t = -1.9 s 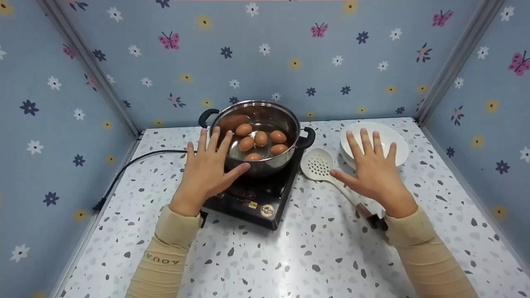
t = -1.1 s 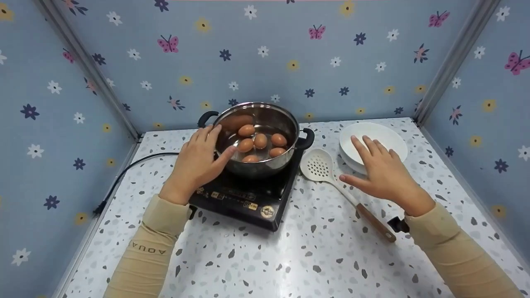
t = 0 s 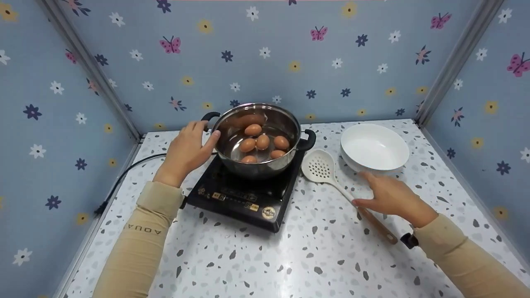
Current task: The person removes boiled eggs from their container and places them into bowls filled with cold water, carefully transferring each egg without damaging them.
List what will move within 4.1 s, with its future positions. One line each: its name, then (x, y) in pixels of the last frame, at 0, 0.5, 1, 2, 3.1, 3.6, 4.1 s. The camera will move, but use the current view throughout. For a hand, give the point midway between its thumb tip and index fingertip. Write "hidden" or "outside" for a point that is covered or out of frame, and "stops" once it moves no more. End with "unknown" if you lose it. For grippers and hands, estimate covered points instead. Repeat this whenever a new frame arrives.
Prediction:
left hand: (207, 123) (207, 115) (206, 107) (201, 108) (203, 117) (202, 121) (199, 125)
right hand: (349, 183) (353, 202) (361, 217) (367, 220) (363, 205) (361, 203) (368, 206)

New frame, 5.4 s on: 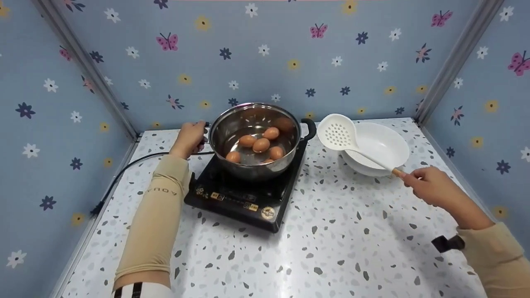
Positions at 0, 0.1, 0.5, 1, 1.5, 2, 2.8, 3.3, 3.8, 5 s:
white slotted spoon with wooden handle: (357, 149) (358, 146) (359, 131) (345, 121) (326, 114) (308, 113) (291, 115) (289, 120) (287, 127) (273, 149)
brown egg: (261, 145) (261, 145) (261, 145) (261, 145) (261, 145) (261, 145) (261, 145) (261, 145) (261, 145) (242, 161)
right hand: (395, 177) (396, 173) (396, 160) (387, 146) (367, 135) (345, 127) (328, 124) (325, 124) (320, 127) (304, 136)

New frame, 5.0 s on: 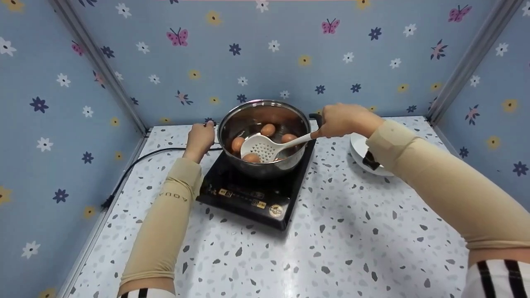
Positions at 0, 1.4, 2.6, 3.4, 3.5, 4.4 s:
white slotted spoon with wooden handle: (282, 147) (272, 145) (281, 143) (296, 136) (297, 135) (310, 126)
brown egg: (251, 158) (241, 155) (245, 142) (259, 134) (261, 133) (273, 121)
right hand: (314, 134) (307, 137) (323, 139) (337, 134) (338, 134) (352, 127)

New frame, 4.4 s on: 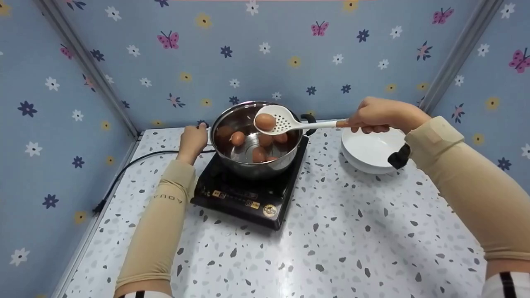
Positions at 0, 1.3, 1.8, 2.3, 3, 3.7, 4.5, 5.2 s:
white slotted spoon with wooden handle: (301, 126) (332, 116) (352, 115) (365, 118) (379, 130) (388, 144) (388, 152) (390, 152)
brown egg: (265, 122) (297, 108) (317, 105) (332, 107) (348, 117) (358, 130) (356, 145) (356, 154)
right hand: (342, 126) (376, 119) (394, 123) (405, 128) (418, 143) (426, 156) (425, 162) (432, 164)

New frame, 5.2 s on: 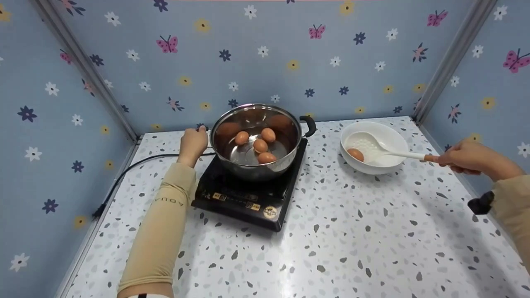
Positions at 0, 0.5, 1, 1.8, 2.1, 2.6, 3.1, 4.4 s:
white slotted spoon with wooden handle: (388, 152) (389, 146) (390, 140) (387, 129) (378, 121) (364, 113) (345, 105) (304, 112)
right hand: (430, 164) (431, 158) (427, 155) (419, 149) (413, 141) (400, 131) (385, 122) (344, 121)

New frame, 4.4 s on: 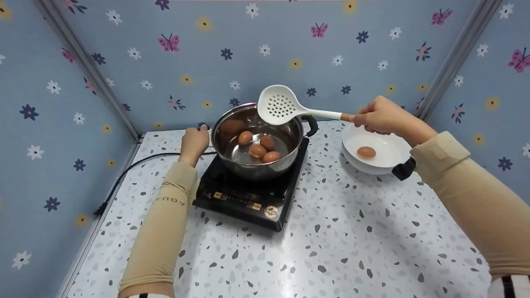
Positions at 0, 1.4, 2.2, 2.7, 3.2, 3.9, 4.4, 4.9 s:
white slotted spoon with wooden handle: (306, 111) (289, 122) (281, 127) (281, 138) (277, 147) (275, 149) stops
brown egg: (258, 151) (258, 151) (258, 151) (258, 159) (252, 163) hidden hidden (245, 157)
right hand: (346, 121) (323, 128) (314, 130) (313, 135) (309, 137) stops

